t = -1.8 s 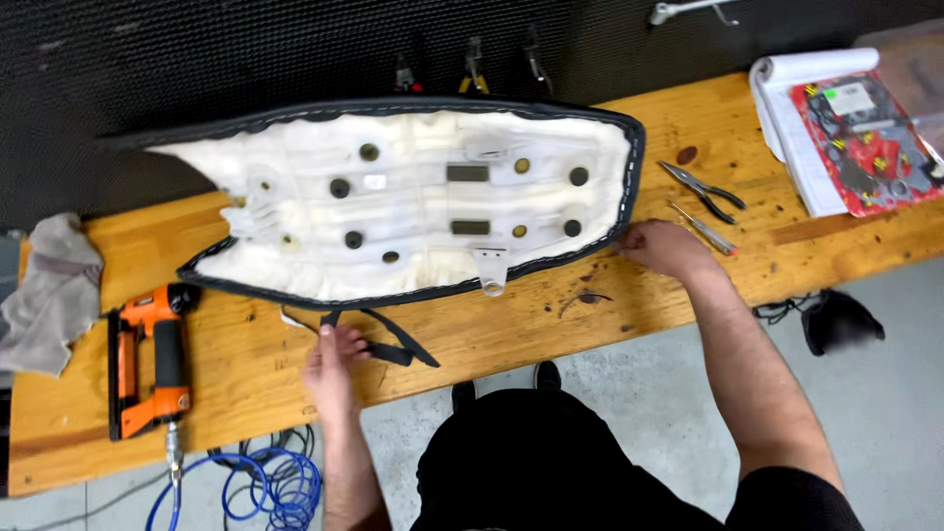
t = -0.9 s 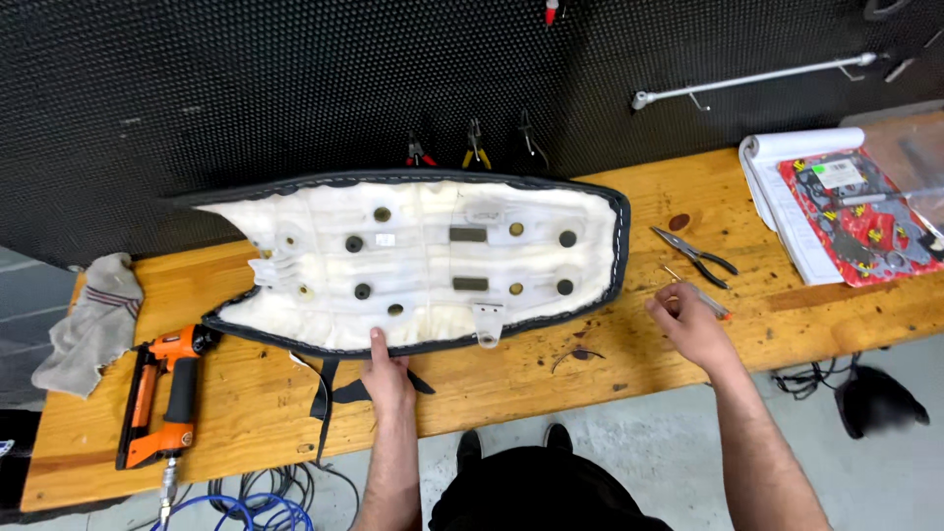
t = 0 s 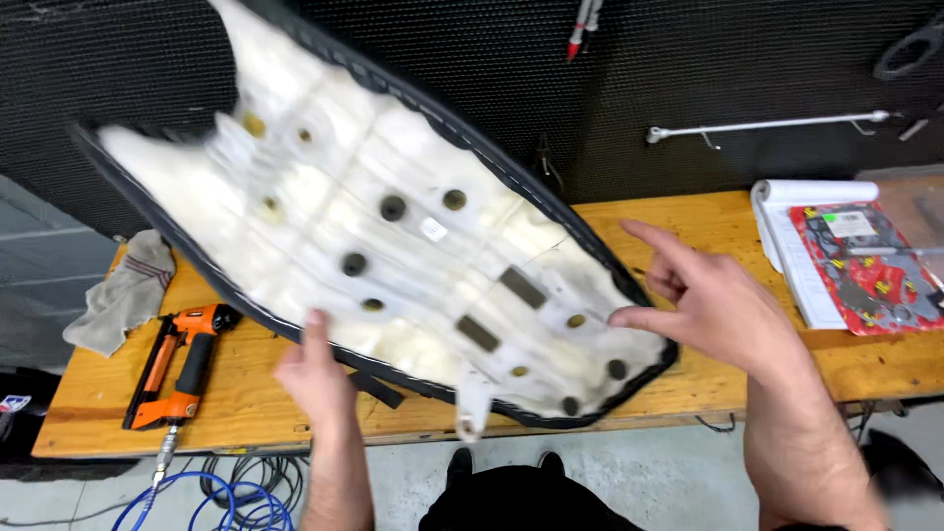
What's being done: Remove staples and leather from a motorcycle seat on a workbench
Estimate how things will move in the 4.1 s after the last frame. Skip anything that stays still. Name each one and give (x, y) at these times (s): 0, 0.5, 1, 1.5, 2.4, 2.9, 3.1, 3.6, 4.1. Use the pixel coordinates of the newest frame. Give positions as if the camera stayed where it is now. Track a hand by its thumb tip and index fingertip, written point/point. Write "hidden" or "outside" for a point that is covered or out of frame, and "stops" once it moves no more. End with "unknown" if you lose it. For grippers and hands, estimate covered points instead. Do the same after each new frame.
motorcycle seat with white base and black leather: (398, 251) (437, 204) (463, 254) (468, 255) (457, 234) (461, 231) stops
silver utility blade: hidden hidden hidden hidden (608, 367) (716, 367) (774, 363) (795, 345) (791, 344)
left hand: (315, 314)/(318, 363) (297, 140)/(269, 120) (474, 199)/(463, 166) (485, 217)/(477, 192) (497, 189)/(482, 157) (523, 194)/(497, 152) (528, 217)/(520, 196) (624, 368)/(620, 378) (553, 374)/(555, 383)
right hand: (616, 325)/(623, 224) (640, 394)/(646, 312) (533, 409)/(545, 344) (510, 391)/(524, 338) (620, 373)/(615, 357) (717, 377)/(713, 359) (767, 370)/(772, 355) (782, 354)/(798, 339) (781, 353)/(799, 339)

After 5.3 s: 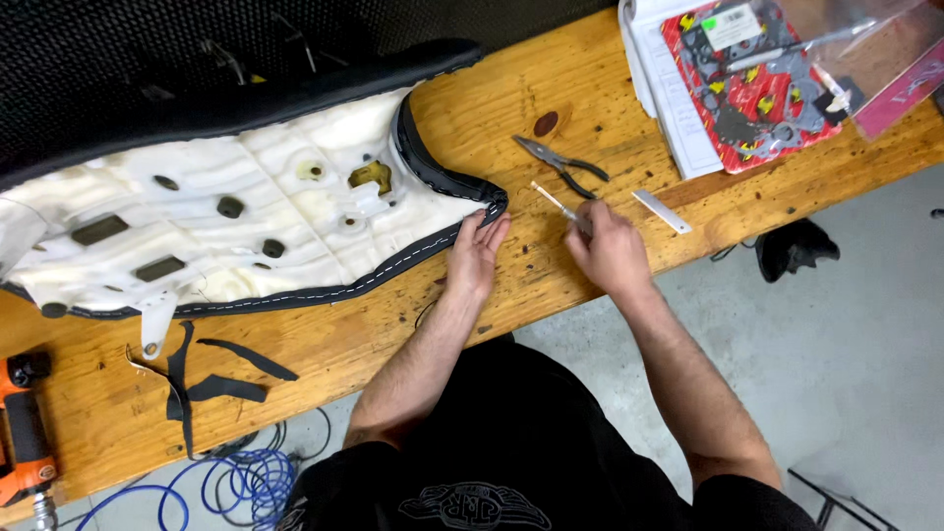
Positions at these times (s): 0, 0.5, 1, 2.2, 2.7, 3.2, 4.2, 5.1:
motorcycle seat with white base and black leather: (211, 204) (205, 204) (209, 201) (215, 206) (211, 205) (206, 206) (185, 210) (193, 210)
small clear screwdriver with red cap: (569, 214) (529, 252) (518, 250) (511, 248) (504, 259) (510, 252) (496, 261) (485, 233)
left hand: (481, 215)/(486, 211) (479, 233)/(496, 221) (471, 222)/(493, 213) (464, 217)/(492, 214) (472, 223)/(491, 216) (475, 218)/(498, 210) (449, 223)/(494, 210) (457, 218)/(473, 221)
right hand: (573, 231)/(582, 217) (537, 267)/(521, 247) (525, 265)/(508, 245) (516, 264)/(504, 249) (504, 271)/(494, 248) (515, 270)/(500, 250) (500, 281)/(490, 259) (484, 241)/(473, 236)

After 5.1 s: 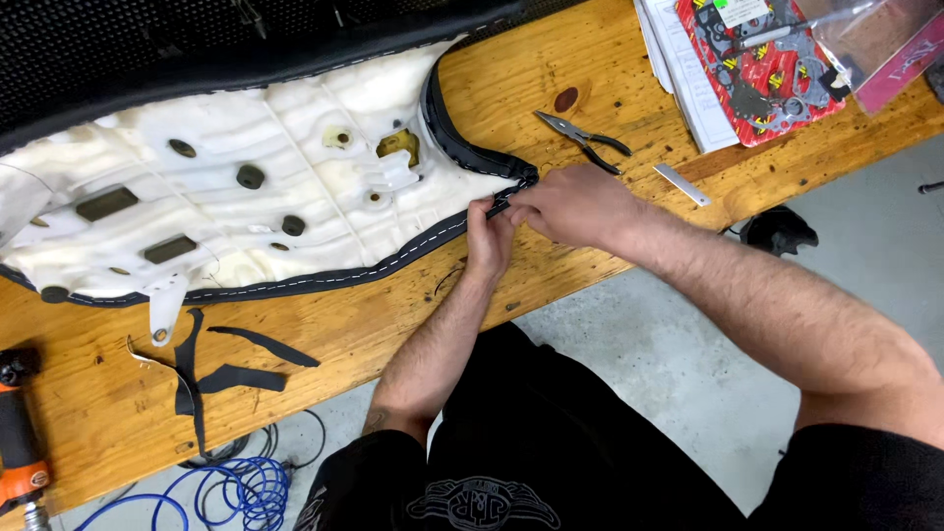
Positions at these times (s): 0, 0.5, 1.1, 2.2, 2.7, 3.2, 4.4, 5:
small clear screwdriver with red cap: (524, 205) (522, 211) (516, 219) (536, 224) (592, 160) (592, 173) stops
black-handled needle-nose pliers: (583, 139) (583, 139) (583, 139) (583, 139) (583, 139) (588, 135) (558, 214) (569, 211)
left hand: (489, 193)/(504, 196) (491, 183)/(528, 192) (488, 189)/(527, 180) (474, 181)/(531, 183) (497, 189)/(523, 185) (487, 187)/(524, 179) (491, 182)/(523, 179) (482, 186)/(521, 179)
right hand: (528, 210)/(512, 208) (532, 227)/(521, 205) (521, 237)/(510, 217) (535, 240)/(533, 219) (594, 175)/(599, 163) (589, 150)/(611, 141) (564, 216)/(591, 253) (580, 221)/(593, 242)

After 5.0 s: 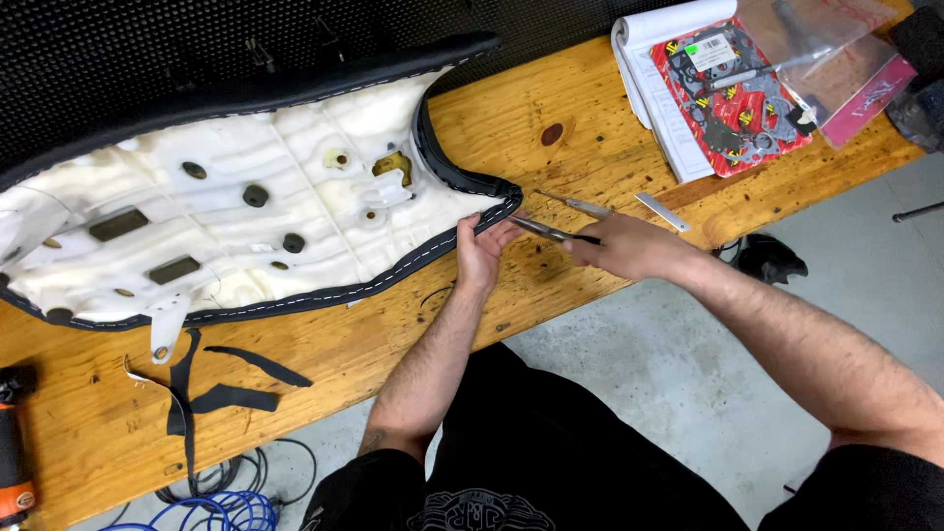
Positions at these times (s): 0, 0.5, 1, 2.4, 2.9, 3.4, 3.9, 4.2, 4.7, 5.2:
motorcycle seat with white base and black leather: (233, 201) (233, 200) (235, 201) (246, 198) (251, 197) (251, 197) (255, 195) (258, 192) (261, 192) (263, 199)
silver utility blade: (662, 211) (662, 211) (662, 211) (662, 211) (669, 206) (676, 201) (605, 180) (541, 187) (542, 188) (533, 187)
black-handled needle-nose pliers: (555, 235) (533, 230) (529, 222) (587, 177) stops
left hand: (475, 214)/(512, 207) (478, 217)/(512, 207) (481, 217)/(510, 208) (497, 213)/(511, 206) (502, 213)/(515, 211) (501, 197)/(494, 185) (499, 201)/(500, 198) stops
right hand: (565, 244)/(578, 264) (545, 238)/(554, 261) (536, 231)/(557, 253) (595, 198)/(603, 181) (650, 206)/(657, 200) (664, 213)/(672, 207) (594, 205)/(589, 198) (529, 207)/(525, 203) (535, 204)/(533, 204) (523, 209)/(522, 207)

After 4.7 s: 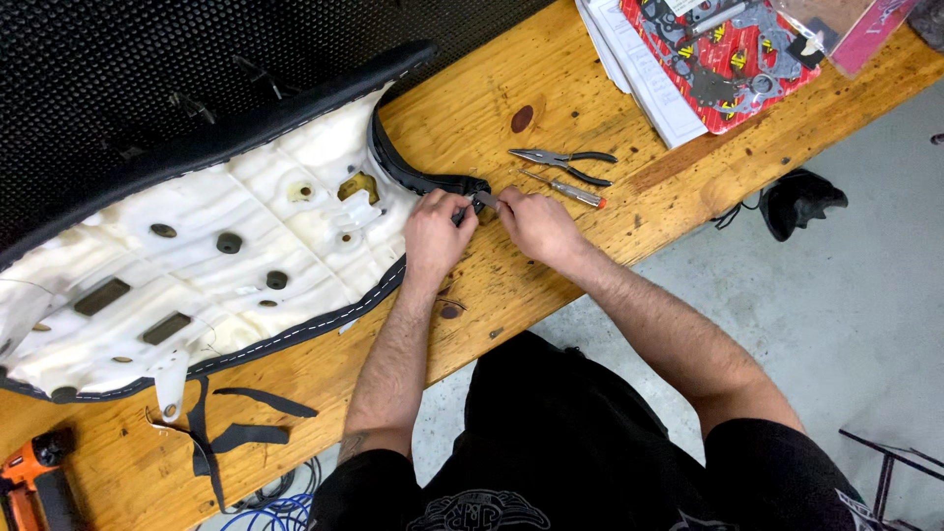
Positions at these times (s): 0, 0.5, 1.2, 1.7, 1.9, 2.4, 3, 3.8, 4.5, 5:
silver utility blade: (491, 202) (482, 202) (485, 208) (492, 212) (497, 210) (504, 209) (513, 214) (507, 222) (495, 223) (496, 226)
right hand: (502, 206)/(502, 205) (491, 213)/(491, 209) (490, 211)/(489, 211) (491, 217)/(492, 231) (493, 217)/(496, 237) (490, 216)/(493, 238) (491, 222)/(492, 240) (491, 231)/(492, 250) (483, 224)/(482, 244) (488, 226)/(482, 242)

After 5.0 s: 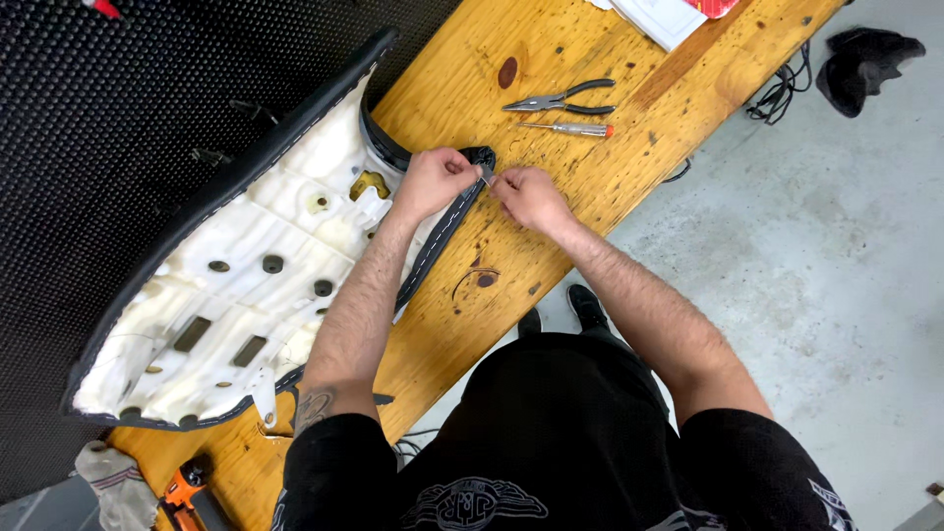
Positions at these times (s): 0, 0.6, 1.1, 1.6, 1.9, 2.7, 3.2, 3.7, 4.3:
right hand: (493, 184)/(493, 201) (492, 186)/(498, 205) (488, 192)/(493, 209) (492, 188)/(492, 205) (487, 190)/(487, 210) (478, 184)/(479, 203) (485, 198)/(486, 216) stops

